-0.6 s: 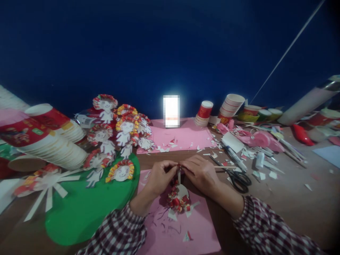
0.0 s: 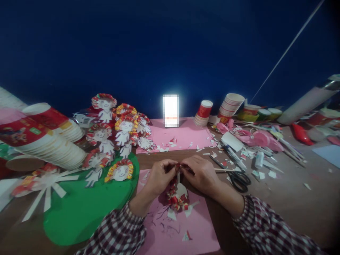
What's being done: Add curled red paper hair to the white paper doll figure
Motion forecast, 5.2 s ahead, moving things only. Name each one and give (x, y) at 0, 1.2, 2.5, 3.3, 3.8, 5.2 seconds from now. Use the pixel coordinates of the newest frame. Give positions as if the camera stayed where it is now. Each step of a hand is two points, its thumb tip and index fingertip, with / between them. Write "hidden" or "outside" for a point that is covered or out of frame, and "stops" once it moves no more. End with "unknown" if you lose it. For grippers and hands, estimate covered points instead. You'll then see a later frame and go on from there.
white paper doll with curled red hair: (179, 193) (178, 194) (178, 193) (180, 190) (178, 190) (179, 186)
thin wooden stick: (217, 170) (216, 169) (217, 169) (215, 163) (217, 169) (216, 168)
left hand: (179, 166)/(180, 166) (179, 170)/(182, 169) (179, 164)/(179, 176) (179, 167)/(182, 169) (179, 168)/(176, 161) (179, 166)/(180, 171)

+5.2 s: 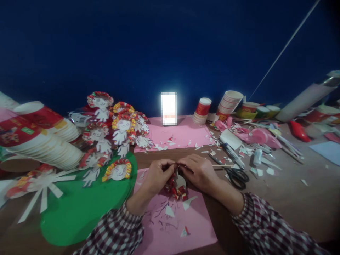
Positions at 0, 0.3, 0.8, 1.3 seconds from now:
left hand: (177, 164)/(178, 170) (178, 166)/(179, 165) (178, 165)/(177, 157) (178, 169)/(179, 159)

